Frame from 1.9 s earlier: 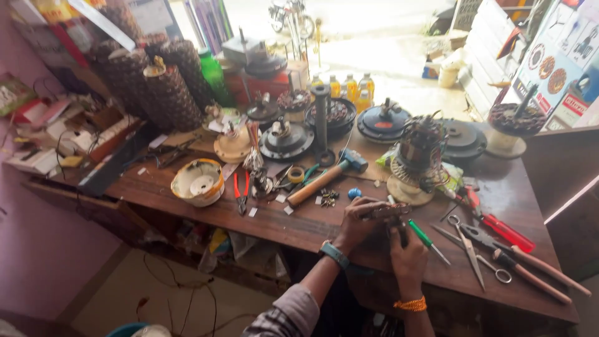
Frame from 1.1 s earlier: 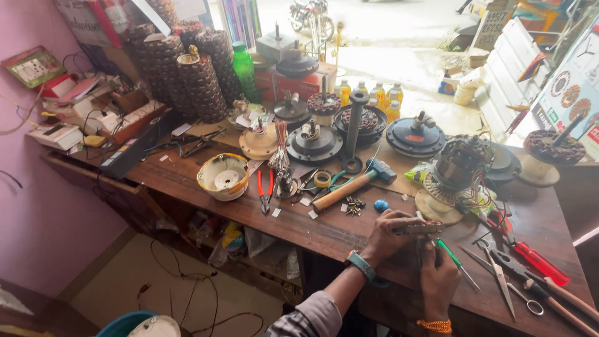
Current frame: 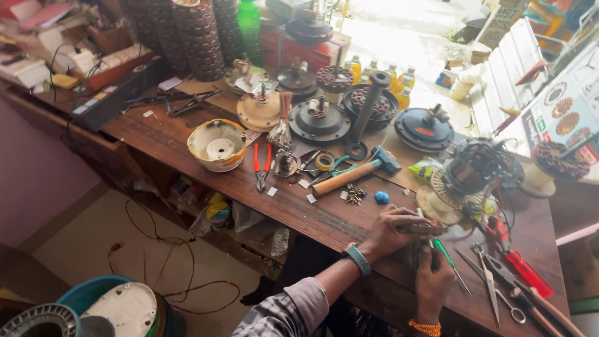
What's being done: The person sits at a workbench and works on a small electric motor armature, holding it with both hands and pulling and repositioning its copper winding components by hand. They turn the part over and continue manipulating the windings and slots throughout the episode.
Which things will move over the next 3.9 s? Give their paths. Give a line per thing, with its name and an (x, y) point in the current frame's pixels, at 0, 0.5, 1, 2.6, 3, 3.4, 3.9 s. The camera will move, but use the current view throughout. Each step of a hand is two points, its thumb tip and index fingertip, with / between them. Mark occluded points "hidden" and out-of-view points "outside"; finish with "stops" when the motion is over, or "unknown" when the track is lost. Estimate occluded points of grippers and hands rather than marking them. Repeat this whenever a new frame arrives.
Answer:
small copper-wound motor armature with shaft: (423, 227) (428, 231) (424, 227) (417, 213) (410, 214) (411, 209) (400, 207)
left hand: (424, 236)/(428, 222) (426, 239)/(426, 224) (422, 234)/(424, 223) (411, 219)/(418, 207) (408, 219)/(415, 205) (415, 219)/(421, 205) (396, 218)/(400, 196)
right hand: (426, 246)/(431, 246) (429, 248)/(435, 251) (425, 242)/(429, 245) (424, 227)/(433, 229) (402, 219)/(408, 221) (438, 246)/(439, 246) outside

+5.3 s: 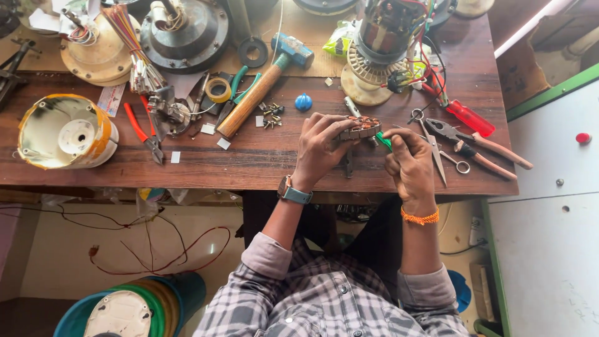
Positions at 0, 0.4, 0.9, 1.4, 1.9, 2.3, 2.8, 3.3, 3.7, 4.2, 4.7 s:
small copper-wound motor armature with shaft: (358, 129) (356, 128) (352, 122) (349, 120) (349, 123) (355, 128) (349, 133) (345, 133) (346, 128) stops
left hand: (357, 142)/(355, 120) (358, 141)/(355, 119) (350, 131)/(334, 101) (347, 130)/(341, 79) (347, 135)/(351, 115) (358, 141)/(358, 118) (343, 147)/(347, 122) (349, 147)/(344, 123) (346, 125)/(336, 101) (344, 127)/(346, 113) (345, 136)/(343, 121)
right hand: (396, 139)/(387, 139) (374, 118)/(365, 112) (366, 108)/(357, 96) (369, 126)/(362, 118) (363, 155)/(359, 150) (377, 153)/(373, 149) (368, 124)/(368, 122) (355, 107)/(353, 101) (351, 109)/(355, 105) (351, 145)/(354, 149) (354, 148)/(356, 153)

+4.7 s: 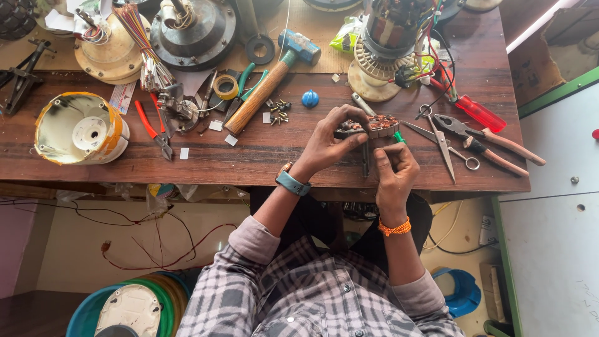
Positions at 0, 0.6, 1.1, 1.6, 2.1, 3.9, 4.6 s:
small copper-wound motor armature with shaft: (370, 127) (378, 131) (377, 133) (377, 132) (377, 127) (371, 113) (374, 117)
left hand: (368, 138)/(366, 121) (379, 145)/(386, 119) (375, 146)/(382, 122) (374, 143)/(381, 126) (373, 141)/(380, 119) (382, 132)/(385, 60) (379, 131)/(370, 63)
right hand: (377, 150)/(379, 155) (386, 156)/(389, 159) (394, 127)/(401, 128) (393, 121)/(399, 117) (384, 109)/(387, 103) (374, 97)/(378, 91) (364, 100)/(369, 97)

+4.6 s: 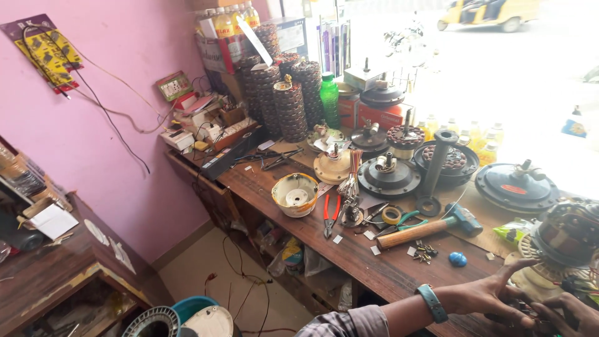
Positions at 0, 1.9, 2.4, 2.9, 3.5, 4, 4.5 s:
small copper-wound motor armature with shaft: (529, 314) (517, 315) (527, 321) (529, 322) (522, 318) (514, 313) (530, 320)
left hand: (533, 324)/(538, 259) (497, 74)/(505, 37) outside/(566, 313) (529, 334)/(547, 309) (510, 325)/(532, 304) (503, 317)/(518, 276) unknown
right hand: (520, 294)/(527, 294) outside outside outside outside outside outside

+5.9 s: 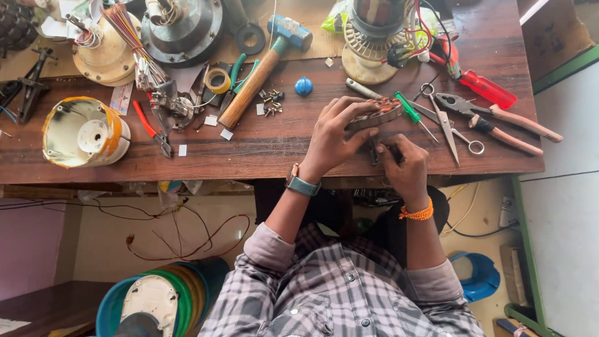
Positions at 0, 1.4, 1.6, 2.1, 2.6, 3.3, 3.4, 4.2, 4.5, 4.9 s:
small copper-wound motor armature with shaft: (374, 114) (344, 120) (349, 121) (345, 120) (343, 119) (336, 125) stops
left hand: (373, 132)/(376, 106) (346, 130)/(344, 111) (350, 132)/(349, 111) (344, 131)/(342, 110) (342, 129)/(339, 110) (334, 136)/(327, 120) (334, 136)/(327, 120) (341, 137)/(334, 120) stops
right hand: (379, 144)/(385, 144) (430, 147)/(421, 148) (442, 167)/(433, 162) (438, 181)/(444, 173) (477, 196)/(481, 192) (446, 234)/(447, 224) (424, 220)/(425, 210) (368, 140)/(367, 138) (351, 123)/(353, 120) (344, 99)/(342, 94)

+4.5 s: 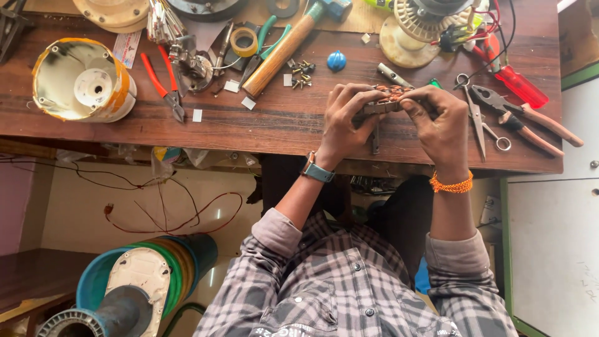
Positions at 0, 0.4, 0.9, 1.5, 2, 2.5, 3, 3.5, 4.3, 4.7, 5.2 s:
small copper-wound motor armature with shaft: (382, 101) (384, 101) (380, 101) (400, 97) (400, 102) (383, 105) (390, 100) (379, 98) (385, 106) (401, 99) (398, 104)
left hand: (381, 116)/(381, 93) (386, 118)/(384, 93) (390, 117)/(376, 52) (399, 116)/(404, 87) (402, 118)/(404, 94) (383, 121)/(388, 93) (389, 116)/(395, 89) (379, 90)/(388, 79) (392, 108)/(398, 96) (395, 108)/(400, 99) (383, 119)/(386, 111)
right hand: (401, 99)/(402, 96) (396, 72)/(393, 65) (392, 81)/(397, 75) (400, 125)/(402, 128) (425, 108)/(431, 108) (403, 98)/(407, 94) (416, 98)/(422, 94) (398, 83)/(402, 74) (393, 90)/(404, 86) (406, 117)/(411, 120) (392, 129)/(391, 128)

